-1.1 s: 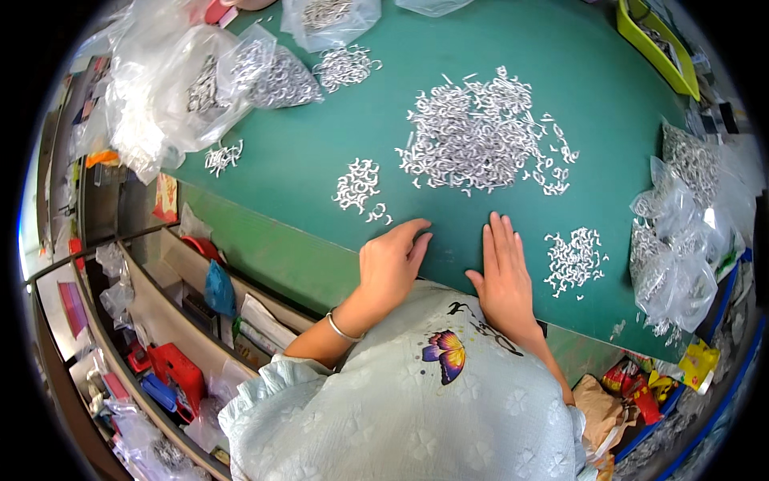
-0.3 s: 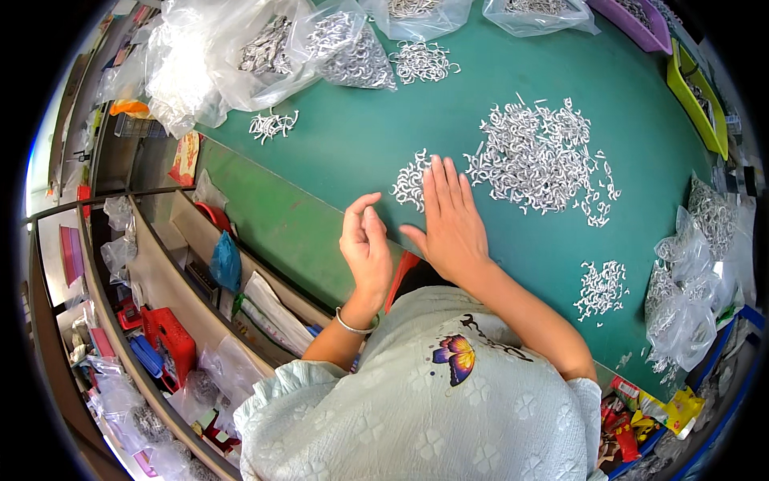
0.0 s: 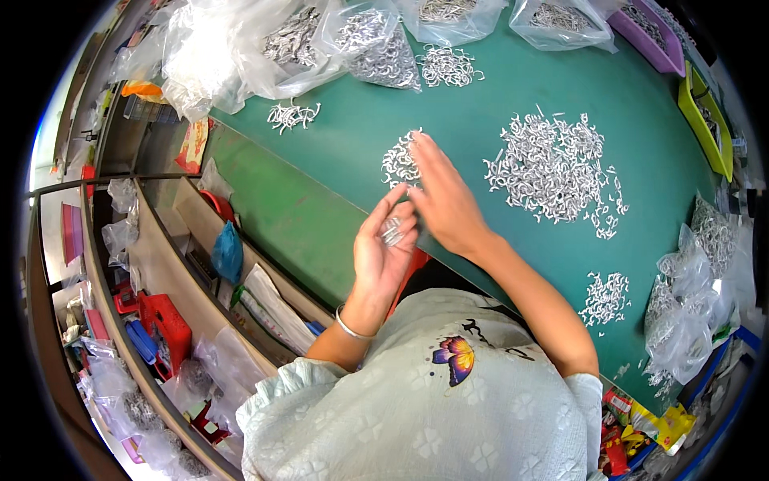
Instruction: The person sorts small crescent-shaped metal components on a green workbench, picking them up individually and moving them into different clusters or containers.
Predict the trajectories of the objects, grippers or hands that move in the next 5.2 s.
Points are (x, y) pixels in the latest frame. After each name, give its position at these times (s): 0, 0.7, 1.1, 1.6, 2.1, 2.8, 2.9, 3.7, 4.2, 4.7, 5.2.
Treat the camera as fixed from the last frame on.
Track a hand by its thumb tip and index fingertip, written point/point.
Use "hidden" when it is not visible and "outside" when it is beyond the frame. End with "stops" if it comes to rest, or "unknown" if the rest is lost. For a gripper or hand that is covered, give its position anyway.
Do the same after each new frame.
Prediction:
handful of small metal pieces: (392, 231) (508, 258) (539, 236) (546, 7) hidden hidden hidden hidden hidden hidden hidden
left hand: (378, 200)/(401, 185) (519, 230)/(526, 243) (548, 217)/(558, 218) outside (426, 46)/(436, 39) (520, 201)/(531, 154) (518, 206)/(531, 163) (500, 278)/(521, 267) (507, 264)/(517, 252) (511, 273)/(525, 259) (524, 300)/(541, 284)
right hand: (411, 192)/(416, 147) (552, 287)/(552, 275) (598, 324)/(600, 316) (603, 330)/(606, 322) (605, 329)/(606, 320) (540, 227)/(572, 191) (525, 225)/(554, 188) (523, 301)/(538, 267) (526, 300)/(537, 269) (504, 312)/(525, 270) (549, 316)/(574, 284)

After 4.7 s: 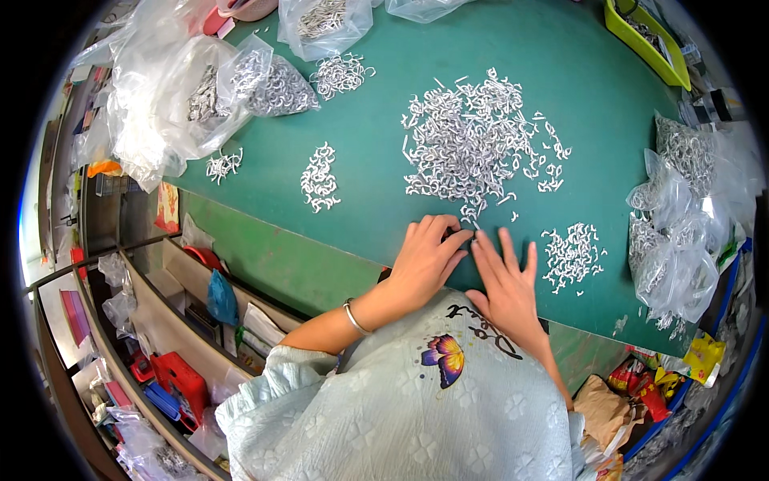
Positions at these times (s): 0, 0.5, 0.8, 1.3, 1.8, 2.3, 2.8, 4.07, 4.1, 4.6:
straight metal pin: (476, 225) (476, 225) (476, 225) (473, 238) (469, 250) (480, 253) hidden (472, 265) stops
left hand: (459, 255)/(468, 236) (484, 278)/(495, 258) (467, 261)/(471, 250) (452, 254)/(455, 232) (461, 254)/(463, 245) (470, 260)/(472, 248) (448, 304)/(459, 310) (445, 289)/(462, 293) (445, 289)/(462, 293) (459, 296)/(465, 280)
right hand: (466, 294)/(474, 247) (515, 287)/(532, 248) (518, 269)/(532, 235) (469, 305)/(471, 265) (501, 241)/(503, 208) (482, 301)/(485, 258) (463, 308)/(468, 255) (495, 267)/(504, 224) (495, 266)/(505, 223) (486, 303)/(499, 257)

